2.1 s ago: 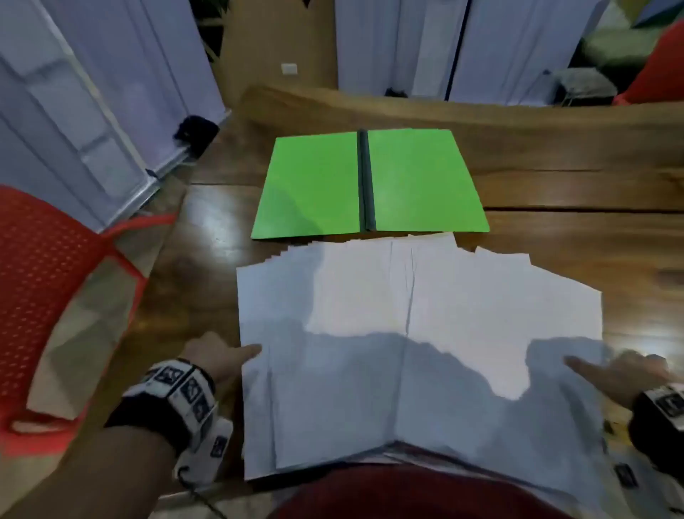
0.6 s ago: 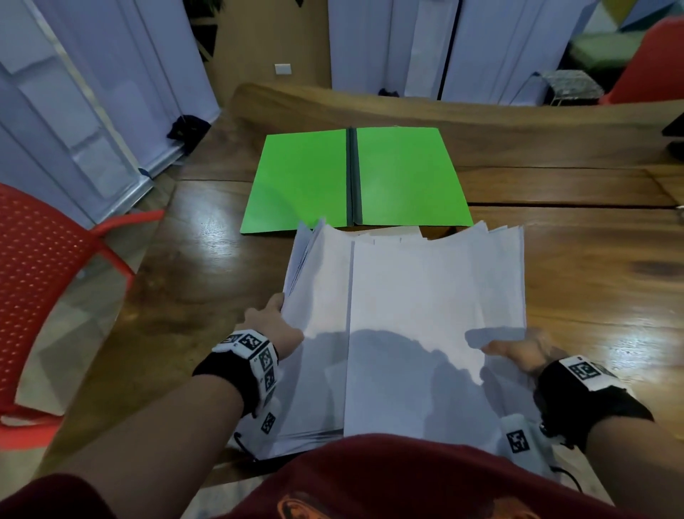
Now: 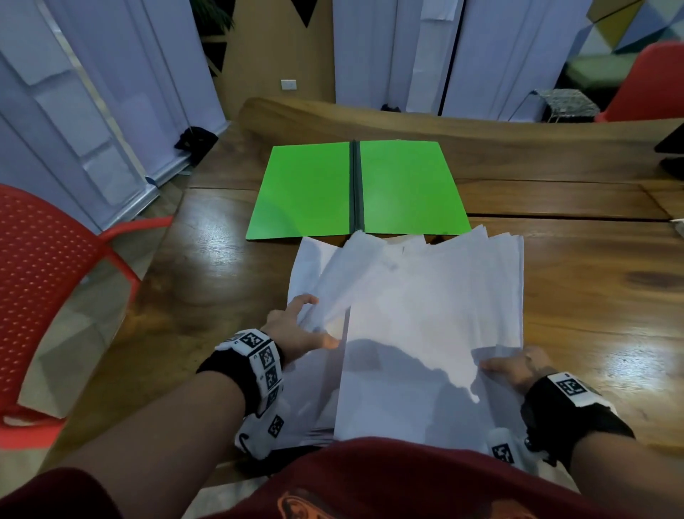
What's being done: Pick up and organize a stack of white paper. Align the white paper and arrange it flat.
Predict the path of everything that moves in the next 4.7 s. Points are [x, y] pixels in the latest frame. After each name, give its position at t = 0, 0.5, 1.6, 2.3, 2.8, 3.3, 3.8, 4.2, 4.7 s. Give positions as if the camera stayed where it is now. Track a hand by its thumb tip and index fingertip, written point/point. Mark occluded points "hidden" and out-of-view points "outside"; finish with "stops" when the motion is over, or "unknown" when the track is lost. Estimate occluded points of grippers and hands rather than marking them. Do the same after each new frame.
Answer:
stack of white paper: [404, 340] [401, 348] [450, 288] [355, 330] [359, 318] [361, 193] [374, 145] [390, 189] [385, 220]
left hand: [340, 342]/[324, 302] [332, 333]/[322, 317] [285, 350]/[273, 334] [299, 329]/[290, 339] [306, 342]/[300, 327] [299, 284]/[296, 258] [300, 249]/[287, 225] [319, 220]/[300, 201] [330, 223]/[313, 212]
right hand: [477, 365]/[500, 363] [471, 377]/[479, 376] [626, 329]/[561, 354] [398, 363]/[410, 349] [404, 346]/[420, 334] [474, 258]/[463, 218] [475, 217]/[503, 191] [500, 177]/[506, 139] [461, 205]/[527, 133]

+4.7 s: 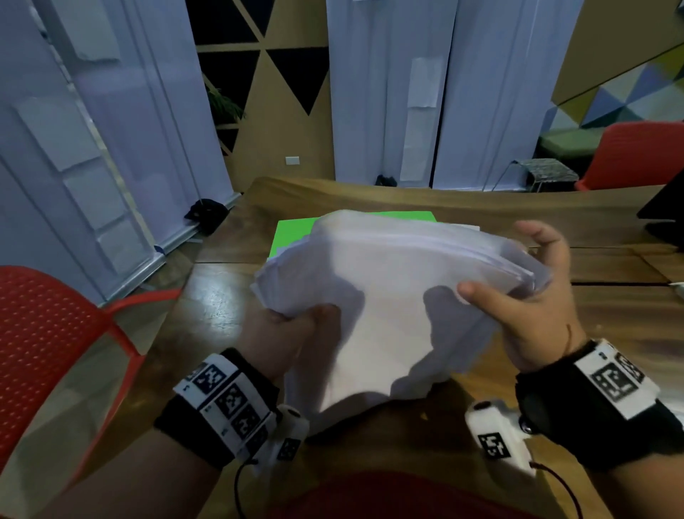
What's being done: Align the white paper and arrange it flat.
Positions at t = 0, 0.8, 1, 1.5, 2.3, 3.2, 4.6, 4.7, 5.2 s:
stack of white paper: [390, 310] [393, 311] [398, 285] [392, 312] [389, 314] [376, 319] [415, 281] [413, 299] [403, 323]
left hand: [337, 311]/[319, 300] [339, 319]/[324, 293] [335, 289]/[321, 269] [310, 221]/[303, 199] [307, 236]/[286, 231] [330, 308]/[326, 283] [332, 275]/[330, 262] [334, 294]/[337, 269] [333, 311]/[340, 281]
right hand: [463, 298]/[517, 232] [458, 294]/[455, 251] [480, 260]/[483, 241] [485, 287]/[494, 233] [464, 296]/[464, 248] [513, 250]/[521, 236] [492, 278]/[503, 264] [499, 305]/[492, 266] [496, 301]/[475, 263]

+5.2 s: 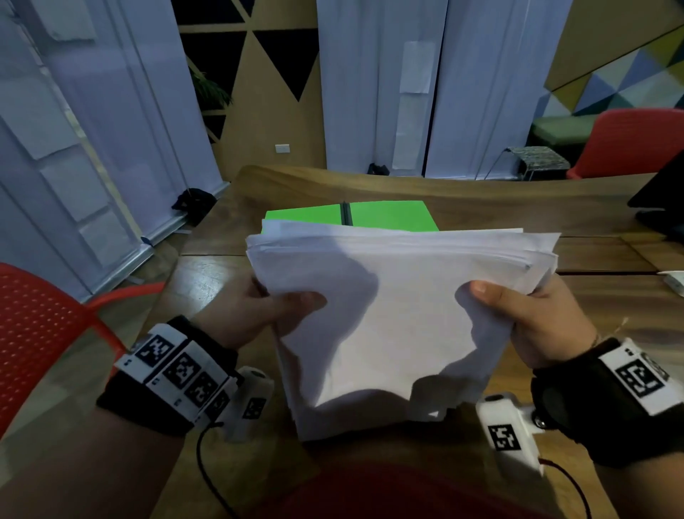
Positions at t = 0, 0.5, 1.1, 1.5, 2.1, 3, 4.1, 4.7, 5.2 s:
stack of white paper: [390, 321] [391, 321] [387, 302] [386, 294] [381, 282] [382, 258] [374, 288] [376, 286] [362, 295]
left hand: [317, 309]/[324, 276] [323, 293]/[327, 299] [317, 229]/[308, 211] [303, 212]/[316, 217] [311, 216]/[300, 210] [312, 243]/[311, 246] [310, 271]/[305, 250] [310, 265]/[307, 256] [329, 284]/[309, 266]
right hand: [488, 299]/[466, 257] [484, 265]/[471, 244] [476, 240]/[502, 214] [468, 217]/[475, 215] [470, 197]/[482, 190] [456, 240]/[476, 198] [495, 248]/[499, 238] [498, 240]/[482, 216] [421, 283]/[419, 239]

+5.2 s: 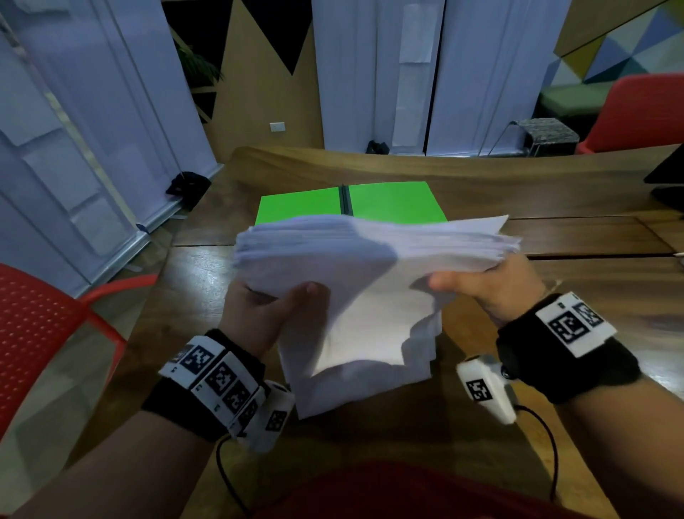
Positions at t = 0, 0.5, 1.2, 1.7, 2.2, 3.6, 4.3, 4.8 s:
stack of white paper: [363, 300] [392, 280] [395, 285] [415, 299] [420, 252] [397, 339] [395, 329] [394, 326]
left hand: [326, 288]/[304, 267] [336, 254]/[332, 215] [349, 217]/[326, 211] [384, 267]/[376, 245] [299, 292]/[294, 280] [270, 289]/[260, 276] [287, 295]/[279, 281] [283, 292]/[284, 290]
right hand: [429, 287]/[426, 235] [447, 233]/[492, 203] [516, 186]/[525, 181] [436, 237]/[415, 223] [566, 213]/[572, 217] [496, 335]/[506, 307] [510, 303]/[513, 284] [513, 264]/[523, 286]

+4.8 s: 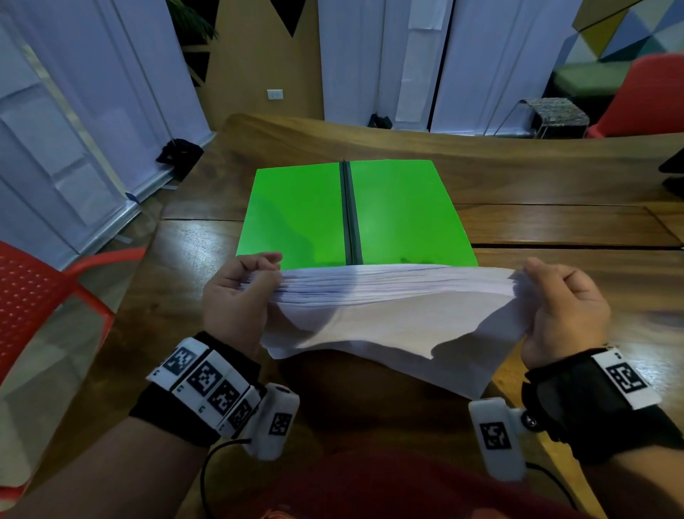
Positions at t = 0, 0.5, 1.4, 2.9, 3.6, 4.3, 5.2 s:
stack of white paper: [398, 319] [400, 310] [396, 290] [396, 303] [385, 316] [386, 307] [416, 199]
left hand: [278, 277]/[279, 275] [320, 310]/[297, 283] [282, 313]/[281, 309] [271, 256]/[275, 264] [303, 322]/[280, 297] [358, 305]/[339, 214] [315, 231]/[309, 207]
right hand: [531, 257]/[540, 281] [534, 276]/[528, 254] [486, 319]/[515, 295] [510, 249]/[533, 249] [468, 341]/[472, 298] [450, 319]/[467, 288] [502, 207]/[541, 152]

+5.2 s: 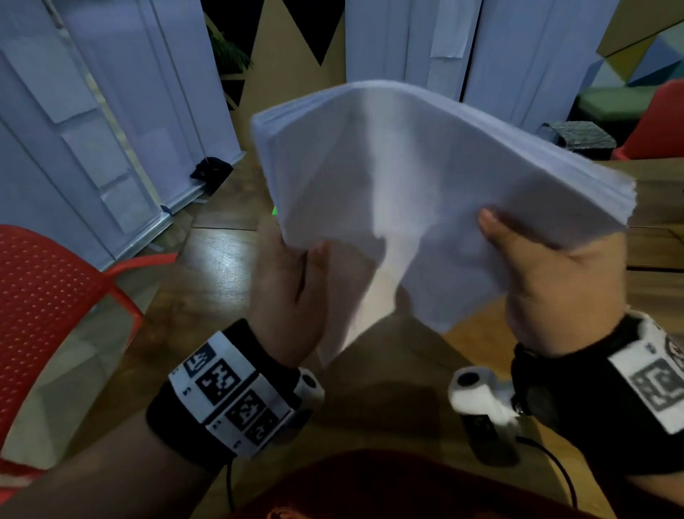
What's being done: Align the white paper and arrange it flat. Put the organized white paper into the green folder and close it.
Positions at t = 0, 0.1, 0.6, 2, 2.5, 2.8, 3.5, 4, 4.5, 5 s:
stack of white paper: [411, 203] [414, 189] [412, 259] [412, 218] [397, 222] [409, 235] [416, 296] [408, 374] [406, 386] [410, 390]
green folder: [275, 212] [275, 212] [275, 212] [275, 212] [316, 184] [333, 172] hidden hidden hidden hidden
left hand: [325, 229]/[322, 211] [310, 217]/[299, 188] [331, 259]/[316, 251] [301, 241]/[279, 235] unknown
right hand: [482, 209]/[516, 163] [483, 207]/[529, 151] [476, 265]/[477, 214] [437, 256]/[438, 244] [418, 244]/[420, 244] [424, 263]/[426, 257] [447, 327]/[453, 318] [441, 412]/[451, 408] [447, 419]/[462, 406] [447, 400]/[491, 390]

